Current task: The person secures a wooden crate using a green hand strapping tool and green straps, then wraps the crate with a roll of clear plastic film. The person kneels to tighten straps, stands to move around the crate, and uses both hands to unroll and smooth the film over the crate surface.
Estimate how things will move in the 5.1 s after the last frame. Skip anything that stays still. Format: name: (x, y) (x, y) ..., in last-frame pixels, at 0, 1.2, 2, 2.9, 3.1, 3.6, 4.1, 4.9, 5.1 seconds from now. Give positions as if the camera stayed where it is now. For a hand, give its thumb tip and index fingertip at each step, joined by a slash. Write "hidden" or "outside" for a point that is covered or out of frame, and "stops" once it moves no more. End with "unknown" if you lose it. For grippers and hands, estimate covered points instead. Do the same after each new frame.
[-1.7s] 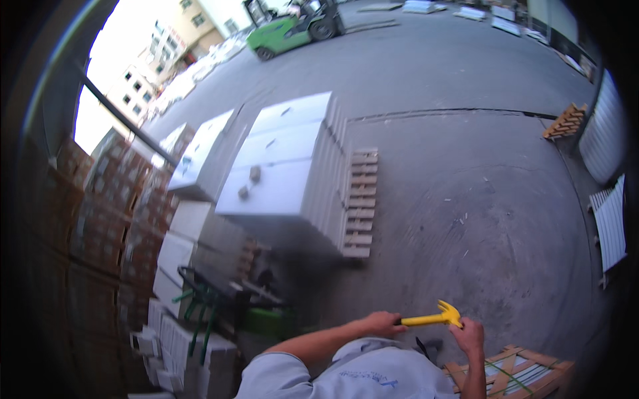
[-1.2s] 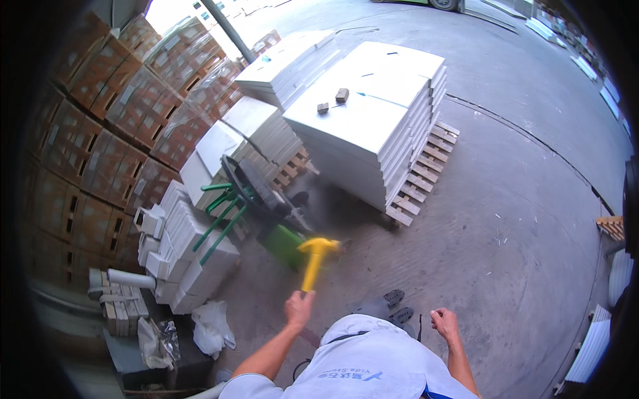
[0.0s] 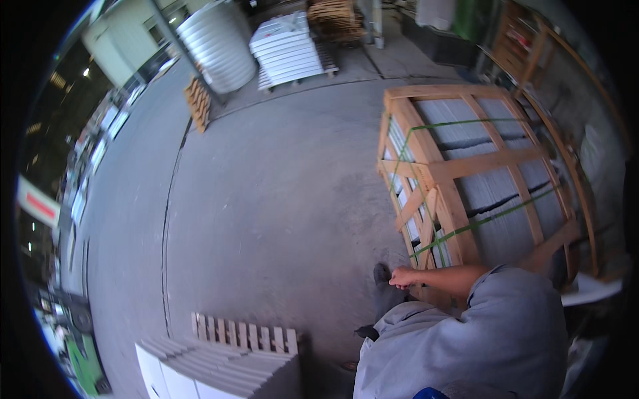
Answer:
left hand: (317, 369)/(309, 369) (277, 198)/(277, 203) (303, 136)/(302, 140) (358, 78)/(359, 81) (370, 83)/(370, 87) (399, 76)/(397, 80) (402, 114)/(398, 117) (452, 220)/(446, 222) (452, 245)/(447, 247)
right hand: (390, 282)/(397, 286) (430, 179)/(438, 171) (429, 149)/(437, 147) (406, 94)/(417, 96) (408, 89)/(417, 90) (404, 88)/(415, 93) (341, 159)/(342, 163) (364, 224)/(368, 224) (370, 261)/(371, 261)

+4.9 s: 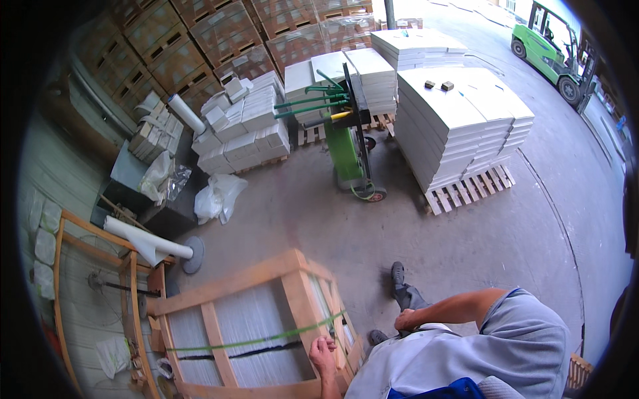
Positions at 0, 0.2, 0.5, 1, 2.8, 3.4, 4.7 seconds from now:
roll of clear plastic film with blue core: (187, 114) (187, 114) (187, 114) (187, 114) (187, 114) (198, 116) (164, 218)
left hand: (321, 338)/(327, 337) (318, 315)/(322, 313) (321, 284)/(327, 285) (285, 201)/(289, 205) (219, 221)/(222, 223) (238, 199)/(242, 199) (165, 207)/(150, 224)
right hand: (408, 327)/(403, 328) (396, 293)/(395, 294) (383, 257)/(384, 257) (341, 217)/(342, 220) (200, 114)/(204, 113) (187, 97)/(188, 97) (133, 191)/(130, 201)

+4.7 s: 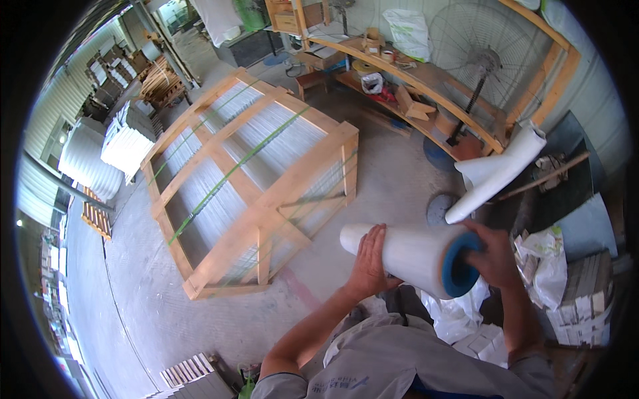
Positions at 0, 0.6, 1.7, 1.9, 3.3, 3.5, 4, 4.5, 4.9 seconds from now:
roll of clear plastic film with blue core: (411, 254) (382, 178) (363, 115) (366, 106) (263, 103) (271, 116) (256, 116) (259, 110) (284, 100)
left hand: (399, 277)/(385, 229) (395, 165)/(385, 167) (314, 93)/(313, 101) (320, 88)/(320, 98) (279, 113)/(279, 122) (281, 114)/(280, 123) (257, 132)/(265, 135) (264, 116)/(269, 119) (291, 106)/(292, 111)
right hand: (467, 254)/(460, 228) (415, 154)/(407, 164) (377, 90)/(385, 101) (373, 80)/(380, 89) (234, 76)/(236, 82) (232, 67)/(233, 71) (231, 82)/(229, 85) (234, 75)/(234, 80) (246, 71)/(252, 76)

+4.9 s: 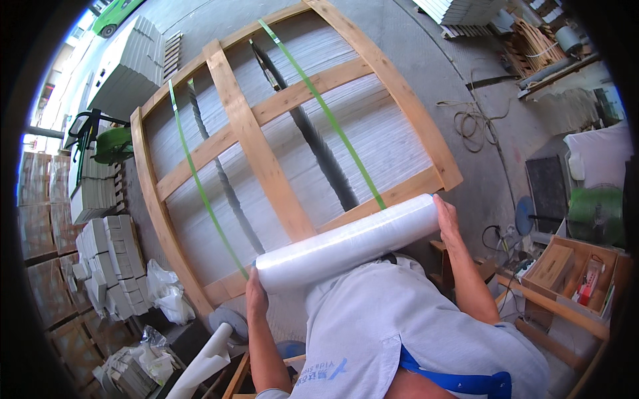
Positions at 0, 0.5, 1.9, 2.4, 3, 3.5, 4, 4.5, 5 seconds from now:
roll of clear plastic film with blue core: (346, 244) (345, 220) (344, 217) (313, 196) (291, 194) (287, 197) stops
left hand: (252, 270)/(264, 263) (250, 269)/(260, 261) (262, 241)/(265, 249) (295, 276)/(279, 258) (324, 263)/(295, 263) (316, 266)/(291, 261) stops
right hand: (438, 194)/(430, 201) (440, 174)/(430, 179) (428, 161)/(416, 168) (338, 92)/(341, 108) (269, 170)/(298, 137) (285, 152)/(297, 145) (267, 143)/(291, 126) (273, 148)/(292, 134) (264, 128)/(290, 115)

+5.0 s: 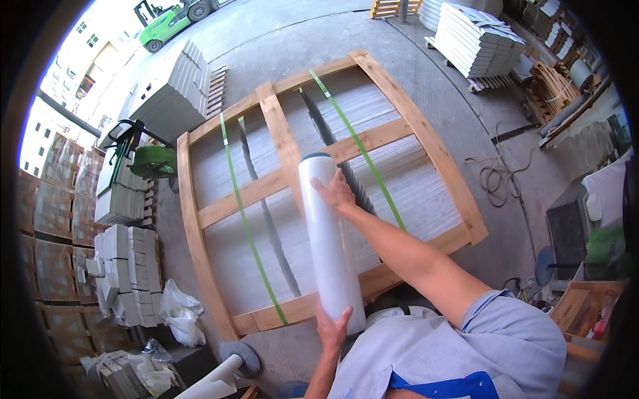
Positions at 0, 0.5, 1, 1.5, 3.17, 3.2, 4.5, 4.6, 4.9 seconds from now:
right hand: (317, 178)/(339, 169) (330, 174)/(339, 173) (334, 174)/(340, 177) (326, 191)/(333, 191) (326, 175)/(330, 174) (326, 175)/(330, 173) (337, 221)/(347, 221) (343, 218)/(351, 222) (339, 211)/(348, 220)

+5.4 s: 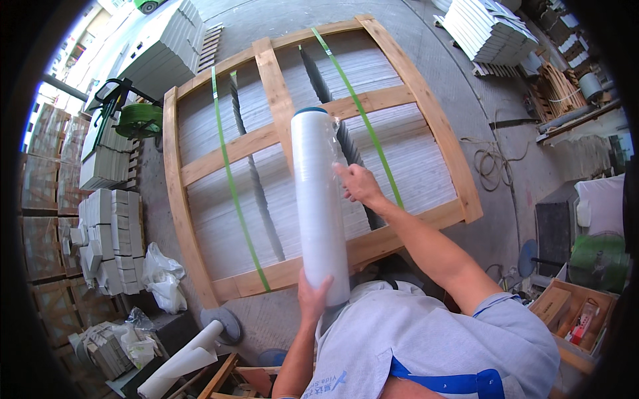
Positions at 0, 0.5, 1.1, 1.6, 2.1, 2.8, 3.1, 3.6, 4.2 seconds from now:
roll of clear plastic film with blue core: (319, 206) (319, 206) (319, 206) (318, 207) (336, 203) (365, 183) stops
left hand: (330, 278)/(312, 267) (329, 278)/(312, 267) (328, 279)/(311, 267) (324, 277)/(310, 265) (353, 268)/(346, 259) (379, 220)/(375, 226) (375, 178)/(373, 164) stops
right hand: (340, 169)/(347, 183) (340, 172)/(345, 181) (328, 186)/(341, 191) (346, 181)/(348, 195) (370, 214)/(358, 210) (398, 220)/(406, 185) (408, 230)/(421, 204) (423, 203)/(421, 207) (419, 184)/(421, 202)

